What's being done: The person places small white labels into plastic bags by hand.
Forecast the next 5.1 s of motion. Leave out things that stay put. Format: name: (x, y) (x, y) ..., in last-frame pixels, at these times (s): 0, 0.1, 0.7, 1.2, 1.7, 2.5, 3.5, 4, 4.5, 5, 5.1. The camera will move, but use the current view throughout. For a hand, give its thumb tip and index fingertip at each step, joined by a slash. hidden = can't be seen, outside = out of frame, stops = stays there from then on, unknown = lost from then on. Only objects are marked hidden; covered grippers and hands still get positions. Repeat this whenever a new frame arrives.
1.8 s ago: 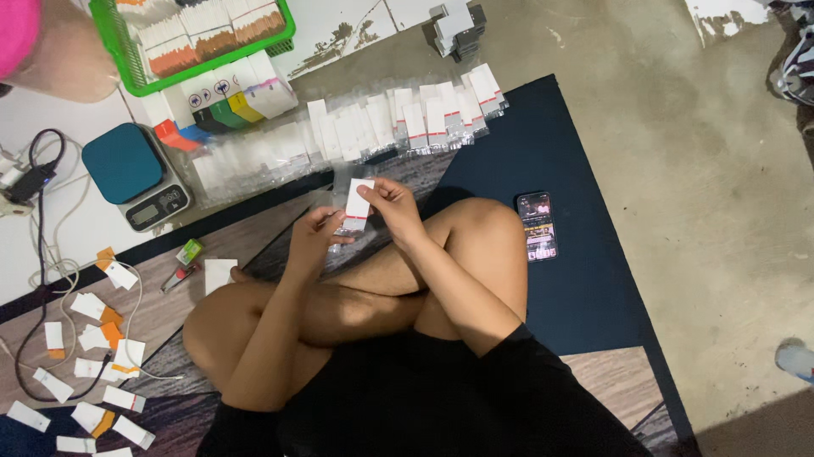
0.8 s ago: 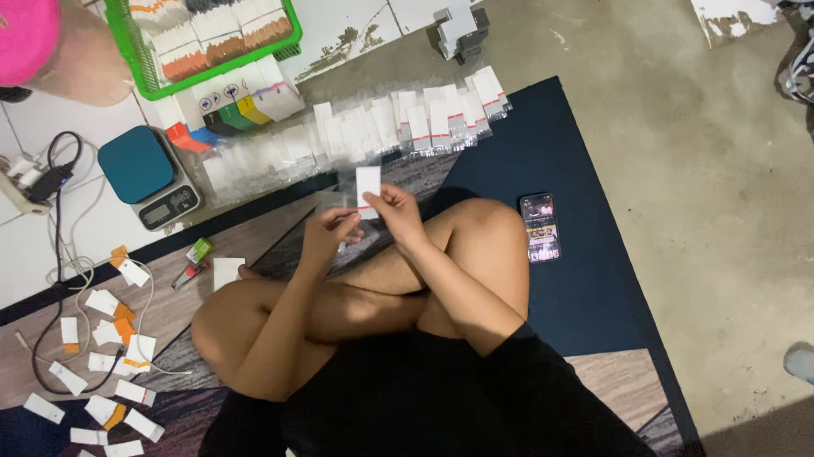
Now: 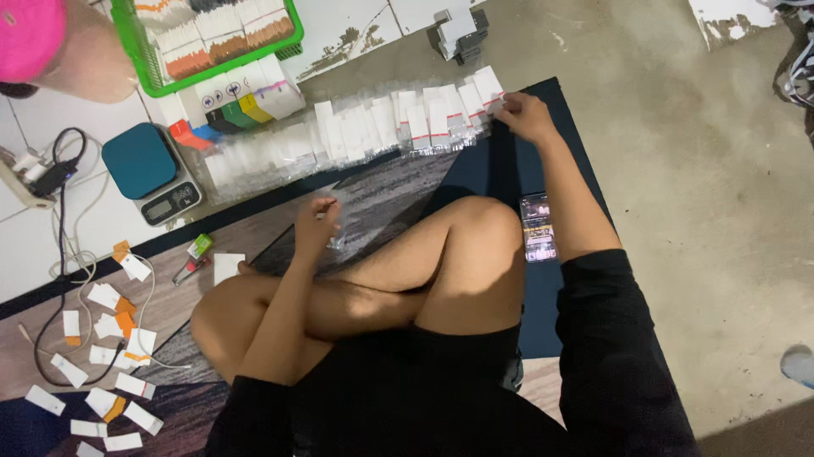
small clear plastic bag: hidden hidden (331, 199) (343, 203) (348, 192) (338, 203) (333, 201) (336, 206) (340, 205) (335, 197) (335, 198)
left hand: (339, 204)/(334, 202) (339, 209)/(334, 206) (334, 225)/(309, 210) (346, 224)/(335, 209) (352, 199)/(348, 198) (329, 195)/(337, 193) (323, 193)/(328, 197) (334, 193)/(336, 199) (328, 194)/(328, 196) stops
right hand: (498, 111)/(507, 98) (499, 117)/(503, 104) (392, 216)/(381, 199) (346, 212)/(357, 184) (363, 193)/(363, 190) (340, 200)/(340, 205) (337, 200)/(338, 199) (336, 191)/(337, 189) (342, 187)/(341, 184) (348, 176)/(351, 171) (404, 117)/(398, 119)

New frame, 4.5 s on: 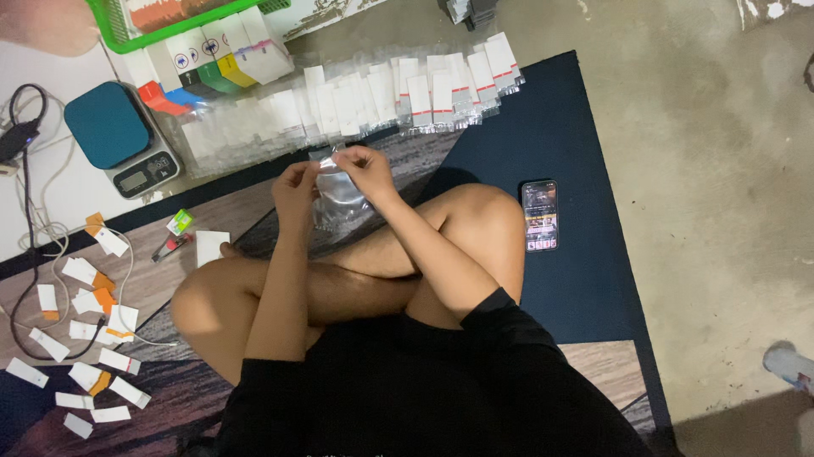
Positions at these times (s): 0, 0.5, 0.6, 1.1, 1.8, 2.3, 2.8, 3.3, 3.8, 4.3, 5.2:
small clear plastic bag: (332, 175) (327, 166) (327, 168) (340, 155) (337, 161) (361, 253) (371, 283) (364, 272) (363, 285) (401, 218) (553, 56)
white and grey labels: hidden hidden hidden outside (450, 6) (374, 196) (377, 242) (368, 257) (361, 298) (397, 227) (555, 58)
left hand: (319, 163)/(319, 165) (317, 161)/(324, 164) (315, 161)/(321, 162) (328, 154)/(336, 159) (327, 159)/(341, 163) (338, 248)/(351, 239) (358, 280)/(367, 274) (360, 258)/(355, 245) (361, 254)/(358, 247) (379, 248)/(377, 236) (295, 153)/(290, 150)
right hand: (335, 155)/(334, 151) (341, 144)/(345, 138) (408, 80)/(400, 81) outside (454, 12)/outside (372, 200)/(381, 190) (361, 239)/(373, 234) (377, 242)/(387, 202) (371, 275)/(365, 275) (399, 225)/(402, 220) (548, 73)/(557, 63)

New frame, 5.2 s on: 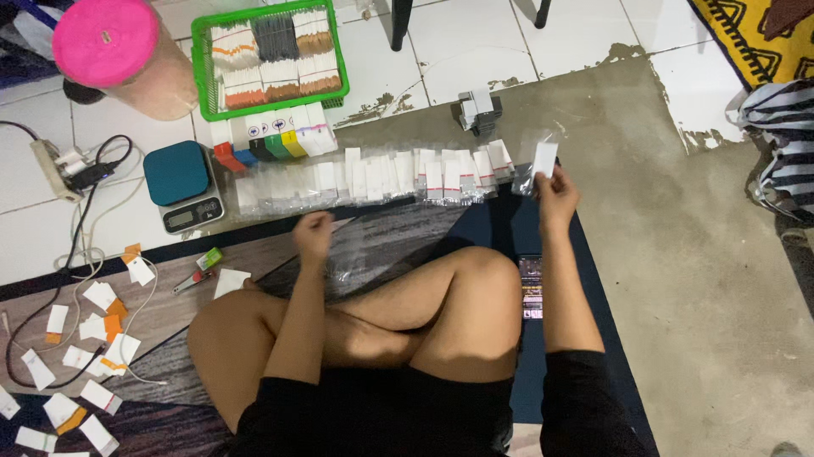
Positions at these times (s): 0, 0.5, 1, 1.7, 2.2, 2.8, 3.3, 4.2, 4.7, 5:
small clear plastic bag: (542, 161) (516, 153) stops
white and grey labels: (543, 163) (516, 153) stops
small clear plastic bag: hidden (332, 228) (331, 232) (345, 244) (359, 207) (333, 167) (320, 179) (233, 256) (268, 241) (265, 239)
white and grey labels: hidden hidden hidden hidden hidden (476, 99) (411, 104) (286, 188) (247, 209) (267, 217)
left hand: (328, 216)/(324, 212) (332, 241)/(325, 240) (322, 239)/(317, 236) (344, 226)/(353, 225) (363, 208)/(365, 210) (338, 188)/(342, 192) (327, 192)/(334, 189) (275, 243)/(297, 247) (308, 231)/(310, 229) (310, 223)/(310, 219)
right hand: (538, 173)/(545, 167) (517, 186)/(527, 178) (522, 200)/(524, 192) (363, 219)/(362, 216) (376, 203)/(372, 199) (480, 110)/(493, 103) (417, 121)/(425, 118) (322, 182)/(332, 180) (291, 201)/(300, 199) (304, 214)/(306, 204)

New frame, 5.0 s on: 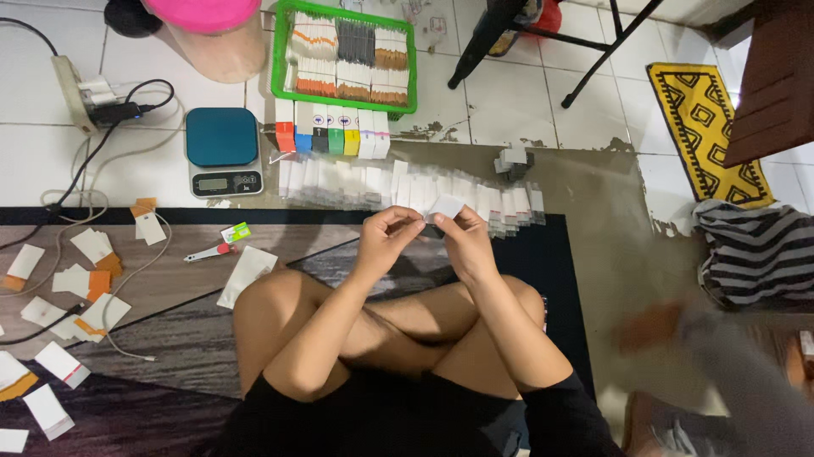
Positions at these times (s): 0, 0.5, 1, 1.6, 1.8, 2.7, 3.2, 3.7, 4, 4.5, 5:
small clear plastic bag: (430, 230) (431, 238) (430, 243) (457, 243) (458, 247) (540, 205) (539, 214) stops
white and grey labels: (444, 212) (431, 239) (428, 246) (457, 245) (458, 249) (540, 205) (539, 214) stops
small clear plastic bag: hidden hidden hidden hidden hidden hidden (377, 234) (439, 237) (438, 245) (441, 245) (447, 227)
left hand: (427, 224)/(426, 221) (430, 222)/(431, 220) (435, 230)/(431, 229) (450, 244)/(450, 245) (450, 250)/(449, 249) (368, 249)/(352, 226) (361, 242)/(360, 244) (427, 244)/(426, 242) (440, 243)/(434, 234) (438, 236)/(433, 233) (437, 227)/(432, 225)
right hand: (430, 215)/(433, 207) (443, 221)/(440, 221) (442, 240)/(445, 238) (459, 241)/(463, 227) (451, 252)/(454, 246) (539, 223)/(547, 213) (550, 224)/(560, 215) (452, 244)/(453, 227) (437, 243)/(437, 244) (443, 236)/(444, 235) (524, 180)/(524, 171)

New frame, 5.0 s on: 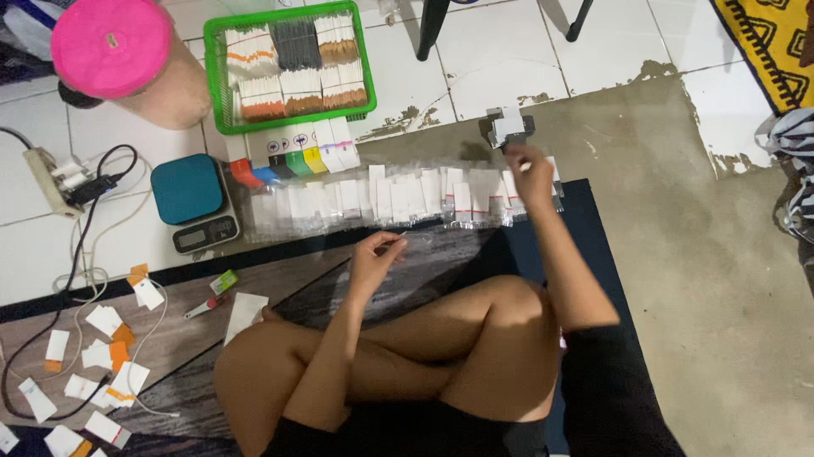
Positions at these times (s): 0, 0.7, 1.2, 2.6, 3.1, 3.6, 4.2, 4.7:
small clear plastic bag: (417, 242) (417, 235) (426, 256) (412, 270) (410, 271) (432, 263) (456, 243) (599, 156)
white and grey labels: hidden (514, 121) (472, 215) (419, 263) (408, 278) (432, 270) (457, 246) (603, 162)
left hand: (405, 245)/(401, 242) (397, 227)/(395, 223) (393, 255)/(395, 250) (381, 288)/(380, 280) (389, 292)/(385, 274) (411, 292)/(410, 281) (434, 281)/(430, 259) (396, 249)/(398, 240)
right hand: (510, 158)/(509, 148) (515, 129)/(514, 122) (449, 226)/(460, 220) (408, 288)/(408, 273) (400, 304)/(400, 302) (428, 298)/(430, 252) (451, 261)/(451, 261) (601, 163)/(616, 157)

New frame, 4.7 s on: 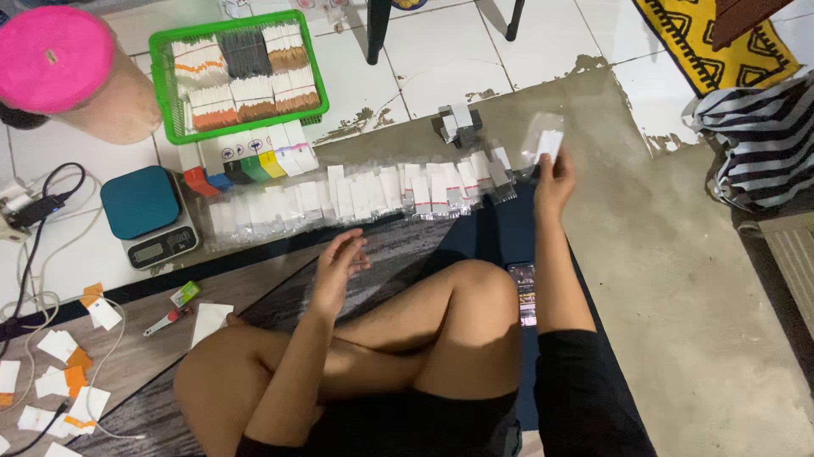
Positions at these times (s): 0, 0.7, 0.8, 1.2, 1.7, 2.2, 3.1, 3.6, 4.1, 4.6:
small clear plastic bag: (544, 143) (501, 172) stops
white and grey labels: (548, 149) (501, 172) stops
pack of clear plastic bags: hidden hidden hidden hidden (199, 310) (286, 273) (330, 286) (328, 288) (323, 300) (319, 295)
left hand: (359, 241)/(361, 233) (76, 280)/(113, 261) (31, 321)/(63, 303) (173, 376)/(172, 378) (175, 326)/(198, 333) (267, 287)/(269, 280) (326, 271)/(329, 269) (326, 274)/(329, 271) (352, 288)/(320, 266) (337, 284)/(341, 280)
right hand: (542, 147)/(556, 141) (507, 194)/(514, 184) (483, 218)/(487, 206) (403, 273)/(401, 260) (391, 276)/(389, 266) (331, 266)/(326, 248) (345, 259)/(342, 251) (344, 262)/(342, 254) (339, 271)/(338, 268) (338, 271)/(333, 262)

